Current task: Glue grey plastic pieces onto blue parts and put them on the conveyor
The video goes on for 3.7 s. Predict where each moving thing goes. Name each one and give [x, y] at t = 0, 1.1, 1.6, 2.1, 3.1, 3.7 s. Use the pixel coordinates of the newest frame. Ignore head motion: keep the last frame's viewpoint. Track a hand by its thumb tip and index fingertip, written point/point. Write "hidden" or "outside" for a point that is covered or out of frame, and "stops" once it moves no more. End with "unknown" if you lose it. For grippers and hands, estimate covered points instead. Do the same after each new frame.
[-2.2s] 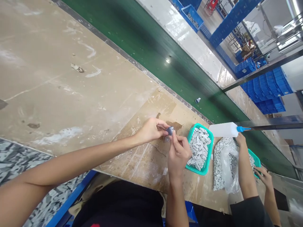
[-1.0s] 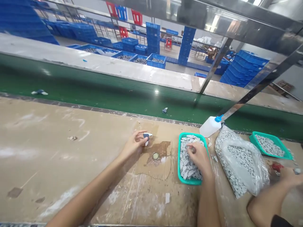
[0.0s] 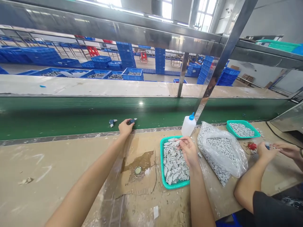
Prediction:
blue plastic part: [132, 121] [100, 166] [110, 164] [121, 162] [139, 172] [139, 168]
small grey plastic piece: [178, 143] [135, 171] [135, 173] [135, 170] [125, 176] [125, 174]
left hand: [134, 123]/[133, 121] [109, 164]/[116, 153] [112, 167]/[119, 160] [115, 169]/[121, 162] [123, 182]/[126, 176] [124, 179]/[129, 168]
right hand: [179, 141]/[178, 140] [137, 175]/[138, 170] [139, 176]/[136, 171] [137, 175]/[137, 168] [135, 178]/[123, 176] [131, 183]/[124, 173]

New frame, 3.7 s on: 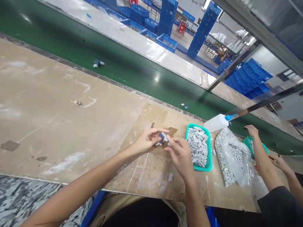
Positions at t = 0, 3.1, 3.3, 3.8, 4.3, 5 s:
blue plastic part: [162, 137] [113, 79] stops
blue plastic part: [184, 106] [162, 112] [145, 108] [141, 111] [144, 114] [148, 118]
small grey plastic piece: hidden [201, 133] [178, 137] [167, 138] stops
left hand: [165, 140]/[167, 134] [159, 112]/[159, 110] [145, 110]/[145, 106] [145, 111]/[145, 111] [147, 113]/[148, 113] [153, 119]/[152, 118]
right hand: [169, 147]/[168, 136] [201, 138]/[199, 130] [180, 140]/[176, 133] [168, 142]/[169, 138] [166, 142]/[166, 139] [168, 141]/[166, 137]

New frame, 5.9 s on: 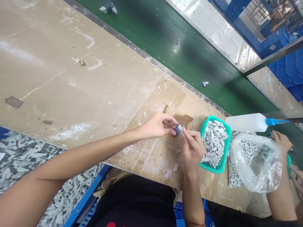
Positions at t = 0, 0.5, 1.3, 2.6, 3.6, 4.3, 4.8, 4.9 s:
blue plastic part: [177, 129] [174, 129] [158, 112] [138, 33] stops
blue plastic part: [204, 84] [204, 84] [204, 84] [188, 63] [180, 108] [175, 109] stops
small grey plastic piece: [180, 128] [178, 127] [169, 110] hidden hidden hidden hidden hidden
small grey plastic piece: hidden hidden hidden [230, 138] [185, 134] [177, 127] stops
left hand: [177, 134]/[179, 129] [178, 135]/[178, 129] [166, 117]/[168, 109] [187, 63]/[184, 73] [181, 111]/[177, 103] [176, 108]/[177, 104] [178, 113]/[179, 107] [179, 112]/[179, 108]
right hand: [184, 136]/[182, 128] [184, 136]/[180, 128] [253, 150]/[251, 138] [237, 136]/[229, 135] [188, 135]/[182, 131] [181, 133]/[178, 127] stops

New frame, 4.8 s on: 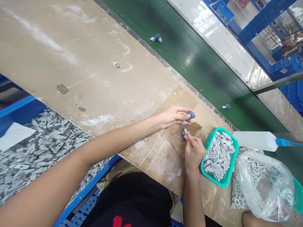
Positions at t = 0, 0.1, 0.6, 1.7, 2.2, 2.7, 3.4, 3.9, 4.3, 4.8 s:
blue plastic part: [190, 116] [191, 115] [195, 112] [206, 140] [208, 139] [203, 126] [189, 97] [166, 59] [143, 19] [143, 19]
blue plastic part: [226, 107] [226, 107] [226, 107] [226, 107] [226, 107] [226, 107] [226, 107] [226, 107] [187, 67] [177, 110]
small grey plastic piece: [185, 132] [185, 131] [190, 131] [198, 135] [197, 134] [194, 118] [187, 92] hidden hidden hidden
left hand: [192, 118]/[192, 113] [193, 117]/[192, 114] [194, 114]/[190, 111] [196, 143]/[195, 134] [197, 140]/[194, 133] [197, 122]/[197, 116] [189, 93]/[188, 88] [189, 66]/[187, 51] [191, 72]/[192, 66] [197, 123]/[191, 116]
right hand: [189, 138]/[186, 132] [190, 138]/[187, 132] [194, 138]/[191, 131] [201, 141]/[199, 135] [202, 143]/[199, 133] [216, 142]/[221, 132] [239, 153]/[234, 146] [229, 151]/[225, 145] [218, 146]/[215, 139] [214, 144]/[214, 137]

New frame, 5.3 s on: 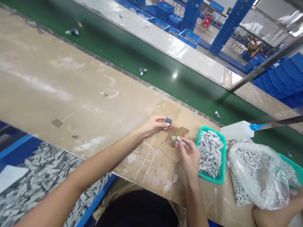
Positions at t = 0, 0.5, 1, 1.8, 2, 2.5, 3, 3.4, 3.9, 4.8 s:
blue plastic part: [168, 122] [155, 119] [156, 121] [167, 135] [168, 136] [170, 131] [163, 121] [159, 104] [170, 83] [154, 76]
blue plastic part: [217, 115] [217, 115] [217, 115] [217, 115] [217, 115] [217, 115] [217, 115] [217, 115] [217, 115] [183, 116]
small grey plastic piece: [179, 139] [173, 138] [173, 138] [177, 137] [176, 137] [172, 132] [162, 117] [158, 108] [171, 84] hidden
left hand: [170, 125]/[170, 122] [167, 122]/[169, 119] [168, 125]/[170, 121] [173, 143]/[176, 136] [174, 142]/[176, 137] [174, 137]/[174, 137] [162, 123]/[162, 116] [160, 103]/[159, 98] [171, 81]/[167, 81] unknown
right hand: [182, 143]/[181, 139] [176, 142]/[175, 137] [178, 143]/[174, 137] [179, 141]/[179, 136] [179, 141]/[178, 136] [178, 140]/[171, 132] [217, 142]/[217, 134] [217, 141]/[215, 135] [218, 142]/[215, 136] [212, 132]/[209, 128]

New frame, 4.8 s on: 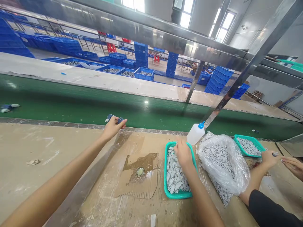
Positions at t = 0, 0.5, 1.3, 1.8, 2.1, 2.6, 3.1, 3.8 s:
blue plastic part: [128, 141] [114, 155] [120, 159] [122, 160] [129, 166] [134, 174] [128, 172] [112, 166]
small grey plastic piece: hidden [157, 164] [137, 171] [136, 172] [141, 170] [138, 172] [132, 170] [120, 160]
right hand: [178, 145]/[175, 143] [158, 166]/[158, 161] [140, 176]/[139, 171] [140, 177]/[138, 172] [143, 174]/[144, 167] [142, 175]/[139, 170] [139, 176]/[128, 169] [155, 159]/[154, 150]

